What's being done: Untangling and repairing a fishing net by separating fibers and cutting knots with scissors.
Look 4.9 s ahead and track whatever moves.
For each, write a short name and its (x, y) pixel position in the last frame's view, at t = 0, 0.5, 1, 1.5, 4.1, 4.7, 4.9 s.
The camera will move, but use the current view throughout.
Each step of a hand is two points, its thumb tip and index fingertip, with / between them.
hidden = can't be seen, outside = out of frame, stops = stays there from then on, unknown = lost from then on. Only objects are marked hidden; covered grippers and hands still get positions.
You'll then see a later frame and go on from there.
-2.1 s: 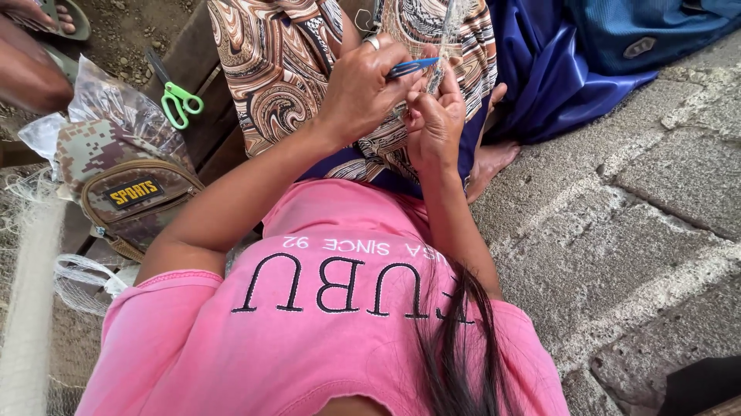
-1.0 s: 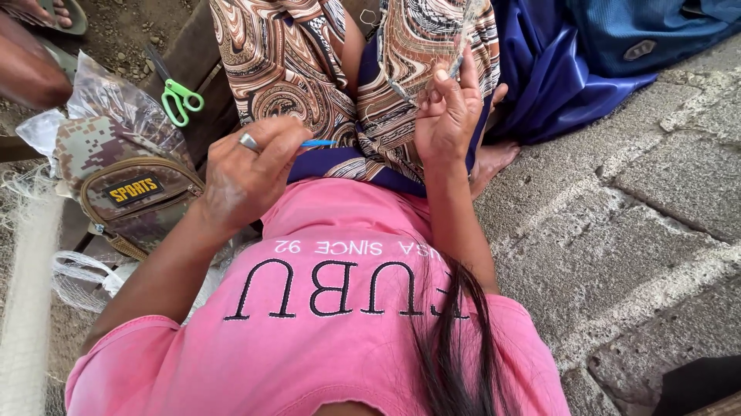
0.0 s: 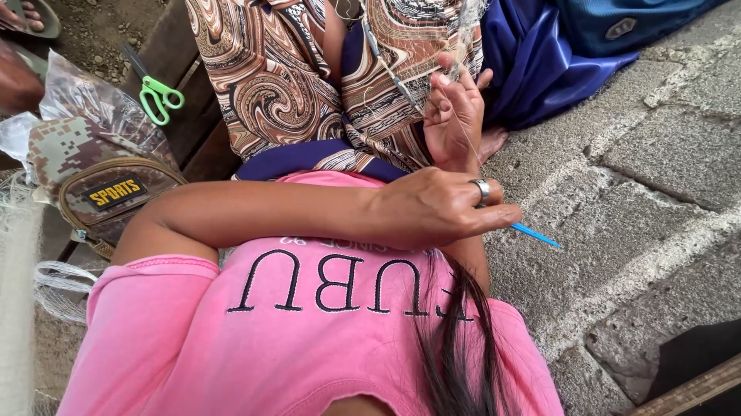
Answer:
blue plastic netting needle: (527, 231) (543, 225) (400, 70) (408, 70) hidden (418, 57) (438, 54)
fishing net with weighted line: (428, 55) (429, 51) (426, 47) (423, 46) (430, 42) (429, 37) (428, 31)
left hand: (488, 207)/(514, 213) (494, 198)/(529, 205) (373, 63)/(397, 56) (393, 77)/(405, 60) unknown
right hand: (437, 78)/(444, 59) (445, 75)/(458, 76) (442, 69)/(473, 60) (441, 70)/(475, 57) (442, 67)/(453, 71) (445, 62)/(463, 66) (440, 64)/(455, 63)

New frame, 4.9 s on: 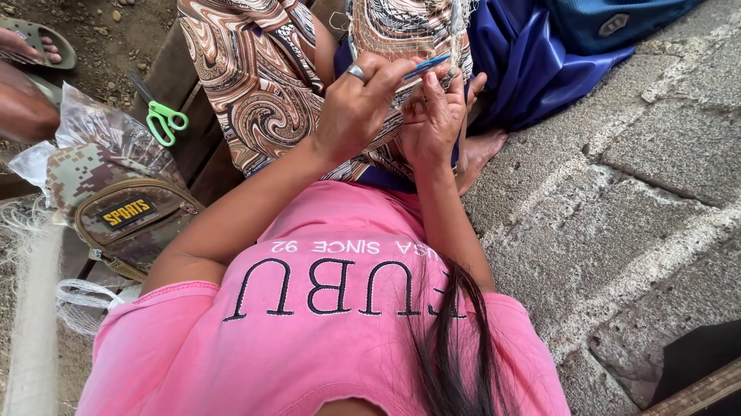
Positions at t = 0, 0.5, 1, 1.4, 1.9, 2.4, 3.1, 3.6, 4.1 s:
blue plastic netting needle: (421, 67) (520, 290) (604, 399) (602, 367) (577, 383) (600, 377) (588, 391) (572, 400) (570, 388)
fishing net with weighted line: (415, 44) (412, 53) (406, 61) (401, 66) (398, 70) (407, 68) (431, 66) (424, 77) (404, 88)
left hand: (398, 79)/(410, 62) (510, 265)/(519, 269) (552, 330)/(604, 377) (541, 309)/(595, 344) (530, 331)/(575, 361) (549, 334)/(592, 348) (538, 341)/(580, 363) (528, 369)/(567, 377) (533, 368)/(566, 372)
right hand: (428, 75)/(444, 73) (432, 71)/(444, 76) (428, 71)/(442, 75) (423, 79)/(433, 80) (404, 92)/(430, 71) (432, 81)/(440, 80) (461, 82)/(472, 78) (436, 103)/(460, 77) (418, 121)/(438, 81)

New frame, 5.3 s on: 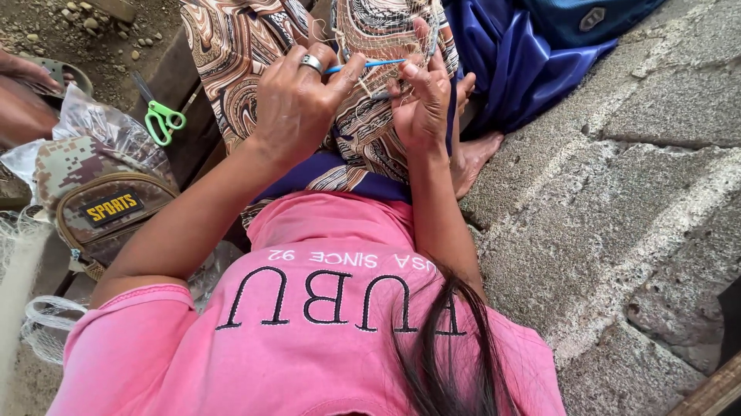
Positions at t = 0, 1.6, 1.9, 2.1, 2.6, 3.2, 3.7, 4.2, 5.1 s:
blue plastic netting needle: (366, 65) (454, 8) (419, 22) (397, 31) hidden hidden (342, 109) (201, 142) (322, 201)
fishing net with weighted line: (396, 42) hidden (389, 25) (381, 47) (379, 33) (394, 25) (363, 31) (347, 26) (369, 22)
left hand: (334, 72)/(359, 55) (438, 14)/(429, 3) unknown
right hand: (403, 67)/(424, 22) (401, 29)/outside (387, 39)/outside (394, 46)/(405, 3) (386, 51)/(398, 7) (383, 55)/outside (365, 56)/(382, 7) (329, 57)/(370, 6) (367, 48)/outside

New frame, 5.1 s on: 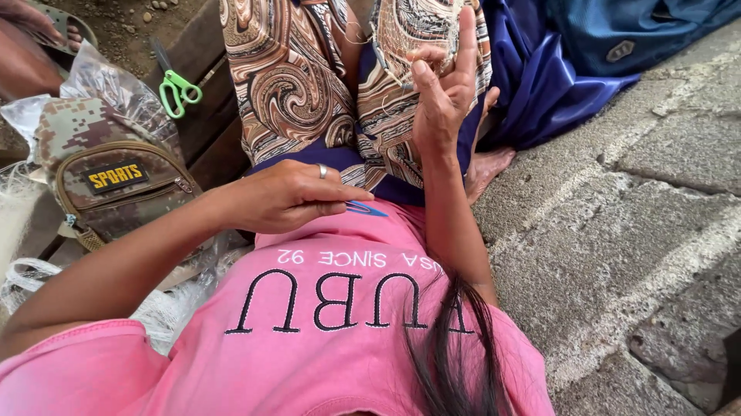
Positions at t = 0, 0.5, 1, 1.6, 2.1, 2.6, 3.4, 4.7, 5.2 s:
blue plastic netting needle: (357, 207) (402, 225) (419, 29) (441, 79) (267, 155) (318, 203) (361, 213) hidden (438, 38)
fishing net with weighted line: (421, 35) (422, 36) (423, 44) (446, 38) (415, 38) (403, 42) (418, 50) (433, 54) (449, 44)
left hand: (340, 209)/(372, 198) (375, 222)/(413, 207) (379, 23)/(415, 26) (437, 76)/(449, 73) (258, 164)/(273, 153) (305, 210)/(323, 188) (338, 213)/(371, 193) unknown
right hand: (416, 60)/(467, 14) (414, 69)/(483, 21) (437, 57)/(462, 29) (431, 80)/(447, 37) (412, 75)/(454, 24) (385, 73)/(439, 25) (411, 70)/(462, 30) (471, 61)/(470, 57) (467, 57)/(466, 54)

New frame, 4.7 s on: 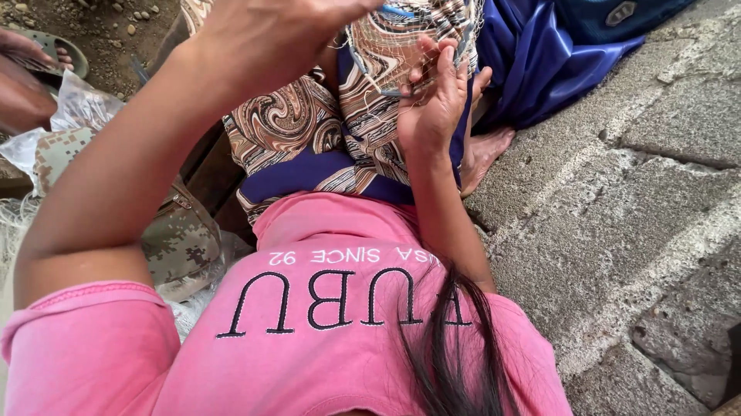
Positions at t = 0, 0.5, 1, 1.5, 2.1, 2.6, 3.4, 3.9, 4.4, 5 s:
blue plastic netting needle: hidden (412, 29) (409, 30) (419, 62) (591, 382) (594, 349) (587, 383) (617, 382) (386, 56) (362, 62)
fishing net with weighted line: (410, 46) (424, 34) (425, 37) (433, 31) (419, 44) (419, 44) (397, 62) (383, 67) (400, 48) (396, 34)
right hand: (450, 50)/(449, 45) (445, 47)/(443, 43) (437, 50)/(462, 43) (432, 72)/(445, 57) (453, 54)/(453, 52) (459, 57)/(451, 52) (402, 102)/(458, 87) (387, 100)/(447, 90) (414, 87)/(416, 52) (396, 75)/(421, 39)

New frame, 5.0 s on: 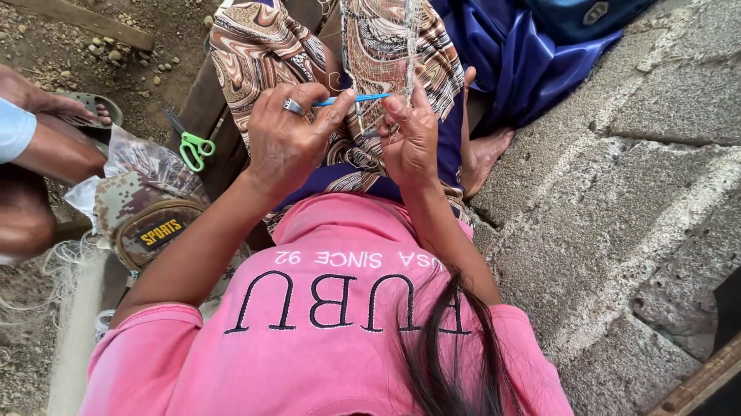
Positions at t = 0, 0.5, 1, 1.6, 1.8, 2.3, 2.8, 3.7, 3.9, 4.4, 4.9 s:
blue plastic netting needle: (354, 98) (373, 77) (377, 135) (239, 165) (281, 185) (337, 193) (379, 191) (442, 180) (458, 183) (422, 84) (405, 85)
fishing net with weighted line: (382, 67) (381, 44) (342, 24) (322, 61) (326, 64) (376, 58) (388, 57) (419, 58) stops
left hand: (329, 99)/(355, 90) (338, 86)/(367, 69) (360, 123)/(367, 113) (225, 179)/(240, 159) (265, 193)/(276, 169) (317, 197)/(338, 179) (358, 190)/(382, 177) (403, 174)/(445, 162) (418, 179)/(459, 164) (397, 105)/(414, 80) (380, 100)/(395, 76)
right hand: (385, 101)/(405, 66) (371, 85)/(399, 53) (336, 87)/(376, 46) (302, 92)/(349, 56) (303, 98)/(346, 62) (372, 86)/(405, 59) (399, 76)/(408, 62) (455, 75)/(473, 58) (444, 85)/(483, 54) (461, 74)/(483, 61) (453, 73)/(484, 64)

